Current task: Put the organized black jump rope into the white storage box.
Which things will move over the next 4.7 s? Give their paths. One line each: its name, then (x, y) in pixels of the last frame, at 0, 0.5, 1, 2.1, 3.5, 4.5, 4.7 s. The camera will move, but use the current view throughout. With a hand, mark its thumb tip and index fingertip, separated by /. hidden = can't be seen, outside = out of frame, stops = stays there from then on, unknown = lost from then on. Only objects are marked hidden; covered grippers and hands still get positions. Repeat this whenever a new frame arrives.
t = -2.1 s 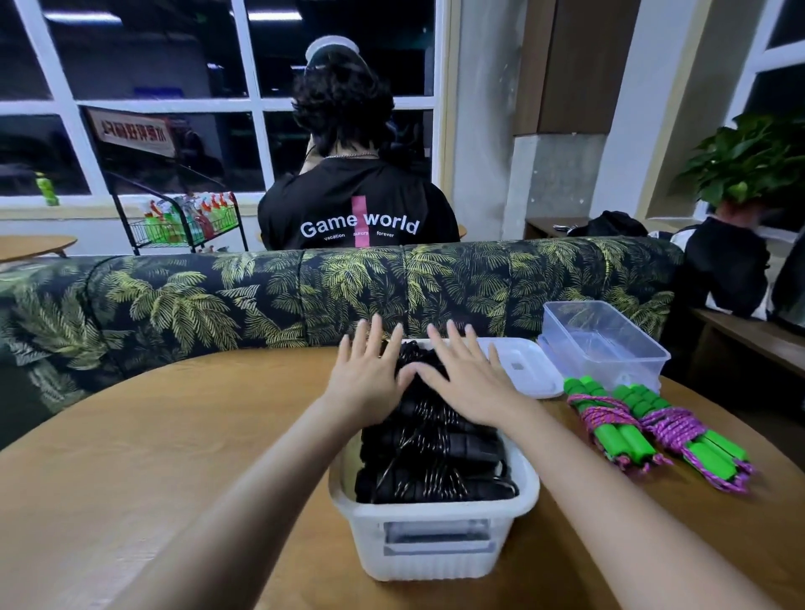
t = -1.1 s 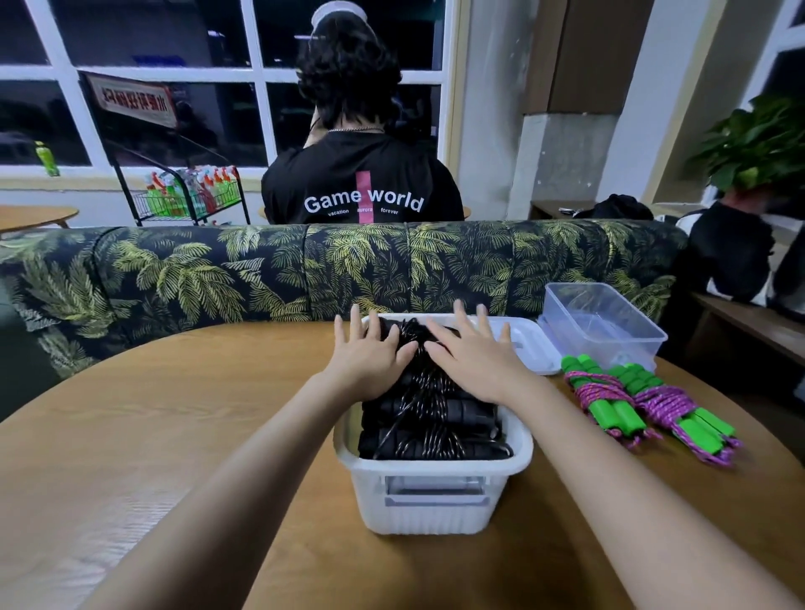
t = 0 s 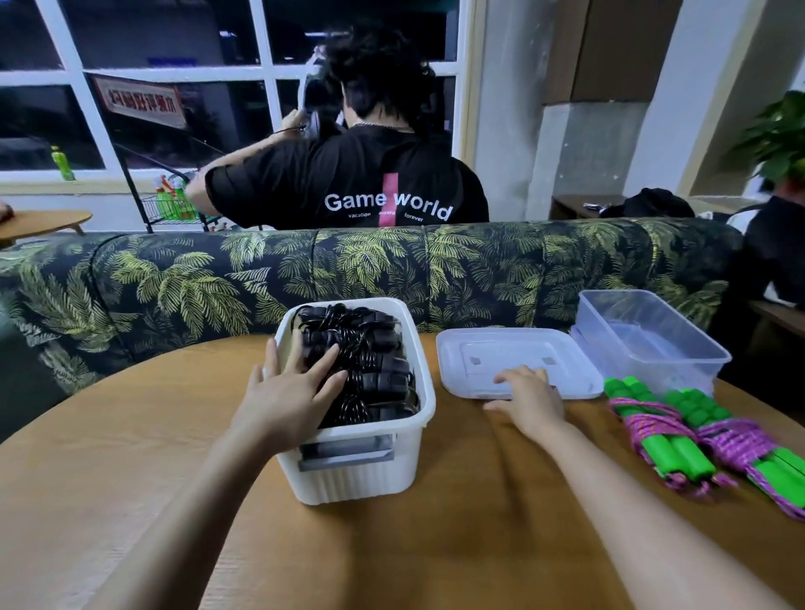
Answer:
white storage box marked A: (355, 415) (355, 408) (416, 455) (414, 494) (410, 514) (428, 482) (438, 491)
white lid with gray handle: (517, 362) (517, 347) (511, 232) (411, 406) (409, 429) (429, 413) (431, 422)
black jump rope bundles: (356, 362) (358, 360) (416, 399) hidden hidden hidden hidden
left hand: (339, 372)/(336, 339) (344, 373)/(346, 344) (410, 394)/(395, 368) (321, 397)/(315, 357) (379, 493)/(359, 464) (324, 392)/(311, 365) (445, 468)/(443, 439)
right hand: (482, 404)/(495, 382) (489, 365)/(502, 370) (545, 223)/(552, 222) (500, 403)/(486, 383) (455, 485)/(468, 463) (563, 416)/(530, 418) (566, 421)/(533, 420)

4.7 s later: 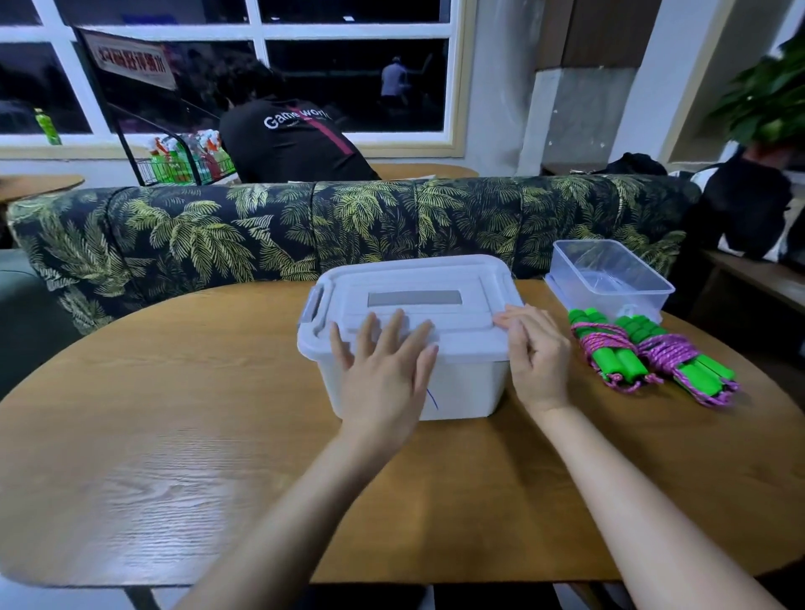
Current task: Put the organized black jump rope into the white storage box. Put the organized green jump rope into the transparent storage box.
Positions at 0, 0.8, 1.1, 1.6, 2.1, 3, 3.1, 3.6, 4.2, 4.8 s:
white storage box marked A: (421, 375) (410, 382) (417, 383) (418, 385) (417, 389) (394, 357) (398, 343) (397, 326) (396, 305) (396, 305)
white lid with gray handle: (414, 303) (400, 301) (414, 299) (416, 301) (415, 302) (393, 287) (396, 280) (396, 266) (395, 253) (395, 253)
left hand: (425, 345)/(425, 334) (384, 322)/(355, 295) (378, 314)/(363, 277) (395, 394)/(385, 348) (399, 376)/(384, 352) (363, 311)/(357, 292) (371, 315)/(369, 296) (372, 296)/(374, 286) (468, 300)/(472, 290) (586, 294)/(586, 285)
right hand: (521, 314)/(497, 321) (457, 339)/(455, 330) (475, 361)/(476, 325) (475, 366)/(474, 338) (442, 377)/(472, 348) (432, 312)/(446, 288) (460, 293)/(465, 277) (417, 303)/(426, 272) (537, 320)/(533, 294) (619, 304)/(609, 297)

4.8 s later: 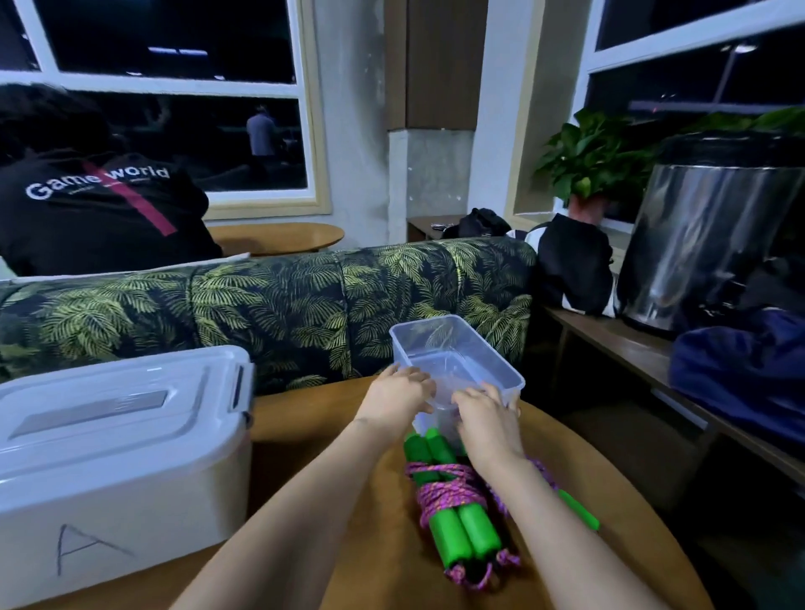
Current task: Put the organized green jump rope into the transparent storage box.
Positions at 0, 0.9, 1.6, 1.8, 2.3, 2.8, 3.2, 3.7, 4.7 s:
transparent storage box: (454, 371) outside outside outside outside stops
green jump rope with pink cord: (449, 497) (449, 497) (449, 497) (449, 497) (432, 491) (304, 486) outside outside outside
green jump rope with pink cord: (548, 488) (548, 488) (548, 488) (548, 488) (548, 488) (548, 488) (548, 488) (548, 488) (294, 548)
left hand: (426, 406)/(426, 390) outside outside outside outside outside outside outside outside/(42, 594)
right hand: (464, 418)/(452, 407) outside outside outside (421, 532)/(454, 489) (332, 549)/(344, 454) outside/(210, 576) outside/(290, 550) outside/(294, 560)

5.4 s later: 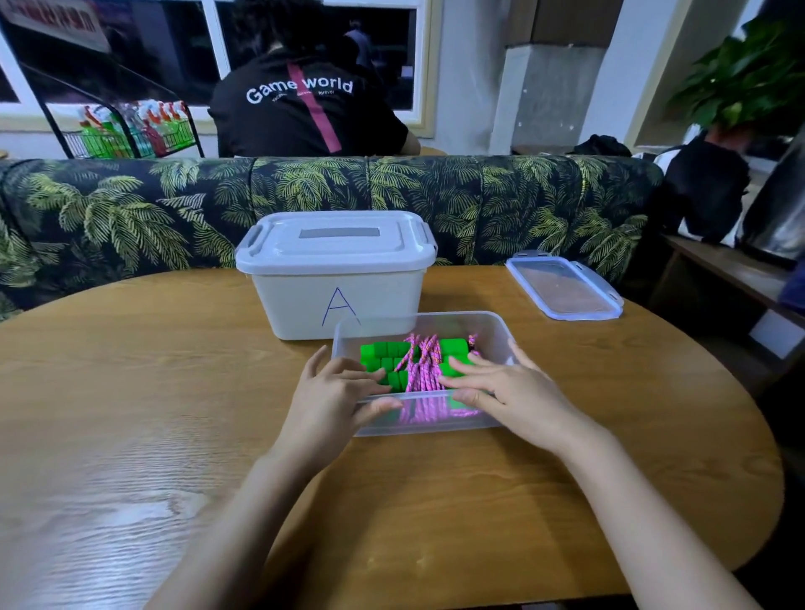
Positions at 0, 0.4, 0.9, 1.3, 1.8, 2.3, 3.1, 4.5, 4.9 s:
transparent storage box: (424, 374) (416, 356) (432, 351) (371, 401) stops
transparent lid with blue rim: (563, 287) (563, 287) (563, 287) (579, 316) (506, 227) (407, 329) (366, 363) (360, 376) (361, 375)
green jump rope with pink cord: (416, 353) (410, 339) (418, 336) (366, 367) stops
green jump rope with pink cord: (425, 387) (417, 376) (419, 374) (367, 402) stops
left hand: (400, 396)/(390, 388) (398, 376)/(380, 374) (411, 338)/(401, 319) (415, 350)/(404, 336) (332, 297)/(328, 286) (313, 343)/(320, 336) (288, 364)/(252, 353) (265, 425)/(265, 384) (273, 436)/(271, 393)
right hand: (457, 391)/(433, 374) (475, 326)/(465, 305) (533, 319)/(560, 302) (544, 331)/(555, 331) (648, 222)/(608, 225) (466, 263)/(469, 280) (458, 363)/(468, 339) (462, 419)/(459, 387) (460, 423)/(460, 388)

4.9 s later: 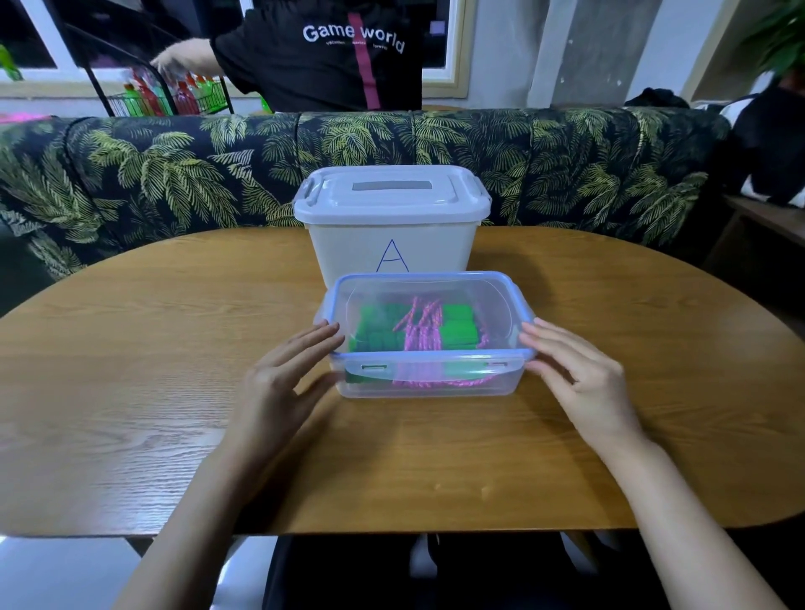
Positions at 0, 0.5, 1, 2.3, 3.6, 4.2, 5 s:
transparent storage box: (428, 348) (428, 348) (426, 349) (429, 368) (434, 364) (430, 358) (406, 341)
transparent lid with blue rim: (428, 317) (425, 317) (426, 316) (428, 340) (435, 334) (431, 328) (405, 313)
green jump rope with pink cord: (419, 318) (419, 318) (421, 318) (445, 338) (434, 380) (431, 374) (404, 356)
green jump rope with pink cord: (420, 351) (420, 351) (421, 350) (395, 342) (437, 336) (437, 333) (411, 316)
left hand: (344, 372)/(339, 333) (384, 369)/(371, 314) (384, 366)/(374, 321) (428, 418)/(421, 370) (381, 389)/(377, 343) (361, 334)/(348, 317) (325, 318)/(314, 293)
right hand: (520, 368)/(519, 335) (484, 369)/(481, 315) (476, 364)/(480, 321) (475, 409)/(484, 367) (505, 376)/(510, 343) (510, 323)/(531, 302) (461, 318)/(477, 290)

